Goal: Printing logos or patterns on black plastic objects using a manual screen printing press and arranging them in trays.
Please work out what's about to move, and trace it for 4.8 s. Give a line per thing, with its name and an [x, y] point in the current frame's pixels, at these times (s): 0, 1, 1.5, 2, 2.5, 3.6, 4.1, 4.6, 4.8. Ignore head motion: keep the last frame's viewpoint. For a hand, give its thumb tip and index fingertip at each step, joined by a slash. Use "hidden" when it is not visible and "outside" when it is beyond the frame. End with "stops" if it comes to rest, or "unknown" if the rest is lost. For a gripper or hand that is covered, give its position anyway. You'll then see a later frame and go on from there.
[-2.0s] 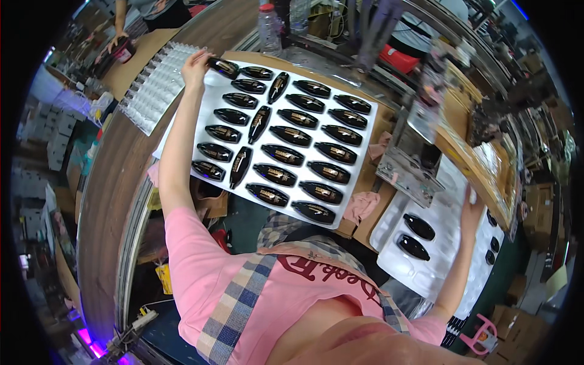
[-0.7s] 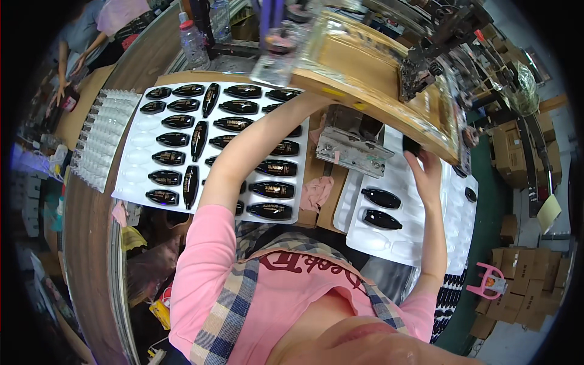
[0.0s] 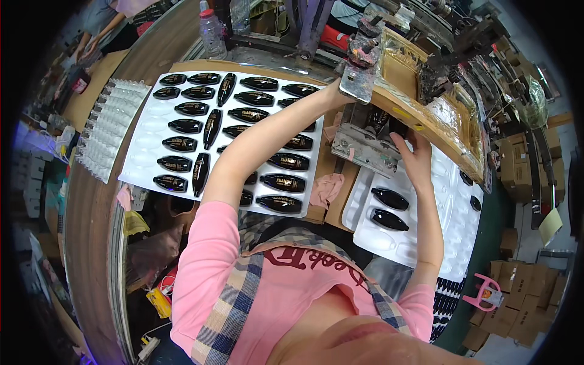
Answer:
black oval bottle: [398, 129] hidden hidden [377, 127] [293, 83] [154, 124] stops
black oval bottle: [466, 177] [465, 174] [464, 173] [449, 170] hidden hidden [384, 125] [328, 102] [301, 94]
black oval bottle: [475, 203] [475, 203] [475, 203] [475, 203] [475, 203] [474, 204] [478, 208] [411, 135] [387, 129]
left hand: [378, 85]/[378, 80] [144, 104]/[143, 106] [205, 72]/[204, 70] [360, 83]/[362, 76] [275, 55]/[277, 47] [228, 80]/[230, 74] [376, 97]/[375, 91] [350, 54]/[353, 57] [286, 60]/[290, 66]
right hand: [392, 137]/[400, 126] [469, 179]/[469, 172] [462, 169]/[471, 171] [445, 168]/[449, 158] [376, 135]/[385, 120] [471, 199]/[479, 198] [478, 206]/[483, 201] [408, 147]/[412, 138] [384, 138]/[389, 118]

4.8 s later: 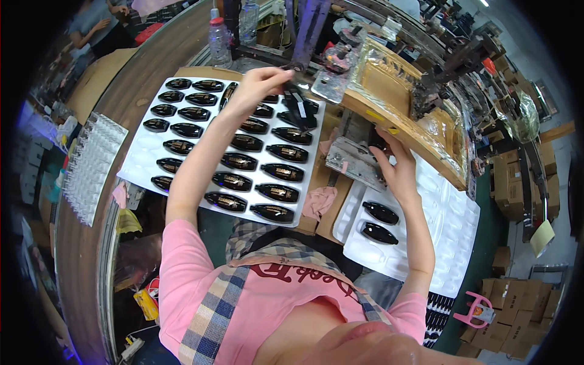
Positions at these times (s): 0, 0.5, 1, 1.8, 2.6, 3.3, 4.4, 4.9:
black oval bottle: [298, 107] [171, 127] [150, 140] stops
black oval bottle: [379, 142] [378, 137] [378, 137] [378, 137] [140, 153] [144, 162] stops
black oval bottle: [380, 234] [380, 234] [378, 234] [426, 171] hidden hidden hidden [314, 179]
black oval bottle: [381, 213] [381, 213] [381, 213] [381, 213] [381, 213] [379, 214] [412, 159] [393, 146]
left hand: [287, 73]/[290, 80] [158, 104]/[160, 114] [137, 129]/[133, 141] [368, 89]/[368, 86] [125, 143]/[126, 143] [132, 137]/[133, 135] [358, 75]/[360, 69] [303, 138]/[306, 126]
right hand: [375, 152]/[381, 133] [411, 174]/[422, 157] [377, 240]/[385, 224] [415, 177]/[426, 164] [429, 172]/[431, 160] [380, 220]/[390, 204] [401, 161]/[408, 151] [394, 126]/[389, 127]

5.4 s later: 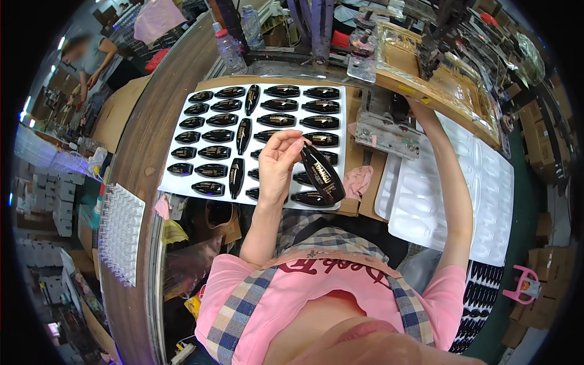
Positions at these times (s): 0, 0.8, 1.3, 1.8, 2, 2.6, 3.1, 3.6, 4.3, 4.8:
black oval bottle: [196, 109] [196, 109] [196, 109] [196, 109] [196, 109] [196, 109] [196, 109] [196, 109] [196, 109] [169, 127]
black oval bottle: [192, 122] [192, 122] [192, 122] [192, 122] [192, 122] [192, 122] [192, 122] [192, 122] [192, 122] [165, 139]
black oval bottle: [187, 137] [187, 137] [187, 137] [187, 137] [187, 137] [187, 137] [187, 137] [187, 137] [187, 137] [160, 152]
black oval bottle: [183, 152] [183, 152] [183, 152] [183, 152] [183, 152] [183, 152] [183, 152] [183, 152] [183, 152] [158, 165]
black oval bottle: [181, 169] [181, 169] [181, 169] [181, 169] [181, 169] [181, 169] [181, 169] [181, 169] [181, 169] [155, 179]
black oval bottle: [322, 173] [322, 179] [319, 193] [317, 201] [313, 202] [309, 201] [168, 181] [183, 182] [183, 181] [159, 192]
white molded tray of printed bottles: [255, 143] [255, 143] [255, 143] [255, 143] [255, 143] [255, 143] [255, 143] [255, 143] [249, 143] [216, 148]
left hand: [298, 142]/[299, 133] [292, 148]/[289, 135] [288, 163]/[282, 146] [281, 174]/[275, 157] [274, 177]/[269, 161] [262, 181]/[257, 167] [149, 178]/[148, 176] [166, 179]/[167, 179] [163, 183]/[172, 177] [144, 197]/[149, 190]
right hand: [403, 87]/[403, 91] [430, 166]/[436, 144] [381, 225]/[380, 206] [346, 232]/[343, 217] [337, 234]/[334, 220] [332, 225]/[329, 214] [348, 212]/[339, 205] [354, 200]/[341, 196] [344, 205]/[340, 191] [311, 196]/[304, 184]

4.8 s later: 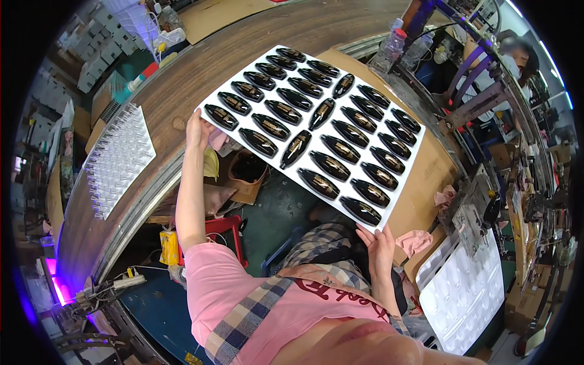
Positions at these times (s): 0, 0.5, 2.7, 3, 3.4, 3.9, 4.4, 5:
black oval bottle: [281, 62] [215, 74] hidden hidden hidden hidden hidden hidden
black oval bottle: [271, 70] [208, 83] hidden hidden hidden hidden hidden hidden
black oval bottle: [259, 79] [201, 93] [173, 100] [173, 100] hidden hidden hidden hidden
black oval bottle: [247, 90] [194, 105] [176, 107] [176, 107] hidden hidden hidden hidden
black oval bottle: [235, 102] [185, 117] [181, 116] [181, 116] hidden hidden hidden hidden
black oval bottle: [221, 116] [178, 132] [186, 126] [186, 126] hidden hidden hidden hidden
white molded tray of printed bottles: [319, 121] [264, 105] [221, 72] [219, 74] [207, 79] [159, 112] stops
white molded plastic tray: [464, 292] [464, 292] [464, 292] [464, 292] [464, 292] [464, 292] [470, 303] [463, 360]
left hand: [199, 109]/[209, 105] [158, 132]/[166, 127] [177, 140]/[183, 137] [175, 142]/[181, 139] [187, 128]/[189, 136] outside unknown
right hand: [379, 230]/[377, 214] [351, 175]/[343, 163] [349, 180]/[337, 178] [363, 209]/[351, 204] [384, 252]/[373, 243] [416, 314]/[407, 302] [437, 331]/[436, 326] [429, 349]/[432, 344]

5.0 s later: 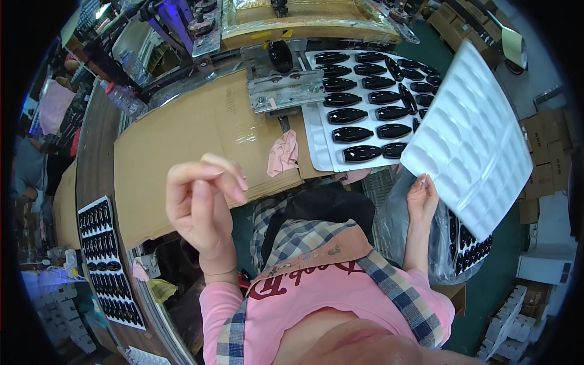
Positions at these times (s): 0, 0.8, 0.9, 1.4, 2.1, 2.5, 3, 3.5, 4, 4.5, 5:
black oval bottle: [362, 153] [362, 153] [362, 153] [362, 153] [361, 152] [360, 152] [363, 143] [374, 121] [376, 116] [362, 105] [384, 103]
white molded plastic tray: [473, 141] [367, 63] [219, 113] [157, 221] [166, 199] [181, 165] [195, 136] [195, 136] [191, 163] [186, 159] [188, 165]
left hand: [202, 182]/[215, 171] [206, 174]/[111, 162] [133, 212]/[86, 217] [147, 281]/[145, 273] [173, 235]/[170, 229] [195, 217]/[199, 213] [245, 190]/[250, 188] [263, 74]/[261, 62] [220, 139]/[207, 123] [223, 139]/[210, 121] [214, 134]/[203, 121]
right hand: [430, 178]/[427, 171] [350, 176]/[346, 174] [318, 183]/[318, 178] [251, 172]/[246, 154] [326, 168]/[318, 160] [357, 142]/[352, 132] [367, 149]/[367, 130] [371, 126]/[379, 98] [365, 122]/[371, 100] [364, 118]/[360, 92] [383, 114]/[384, 91]

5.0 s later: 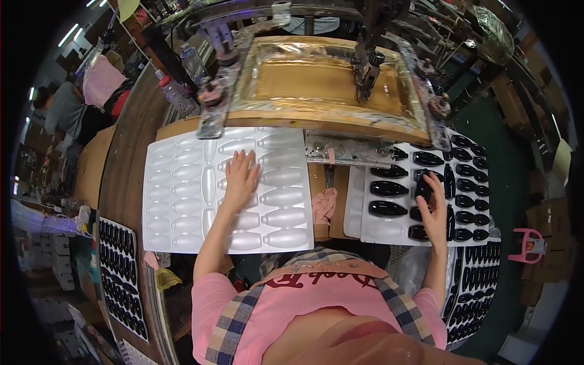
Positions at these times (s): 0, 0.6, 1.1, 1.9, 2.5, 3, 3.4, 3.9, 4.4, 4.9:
black oval bottle: [344, 130] [344, 130] [308, 127] [269, 125] stops
black oval bottle: [424, 186] [416, 158] hidden hidden [347, 133] [273, 124] [279, 140] stops
black oval bottle: [388, 208] [388, 208] [388, 208] [381, 207] [410, 147] hidden hidden hidden hidden [280, 150]
black oval bottle: [389, 188] [389, 188] [389, 188] [389, 188] [389, 188] [389, 188] [379, 187] [411, 167] hidden hidden
left hand: [259, 169]/[252, 153] [313, 95]/[312, 85] [248, 92]/[251, 84] [259, 128]/[258, 124] [313, 98]/[313, 90] [253, 108]/[257, 109] [262, 132]/[260, 140] [286, 112]/[283, 102] [273, 81]/[279, 78] [259, 144]/[260, 150]
right hand: [420, 200]/[427, 177] [410, 169]/[420, 143] [344, 143]/[349, 123] [384, 217]/[389, 200] [406, 157]/[412, 132] [361, 142]/[368, 122] [382, 197]/[386, 178] [407, 178]/[413, 154] [345, 137]/[354, 118] [390, 144]/[392, 142]

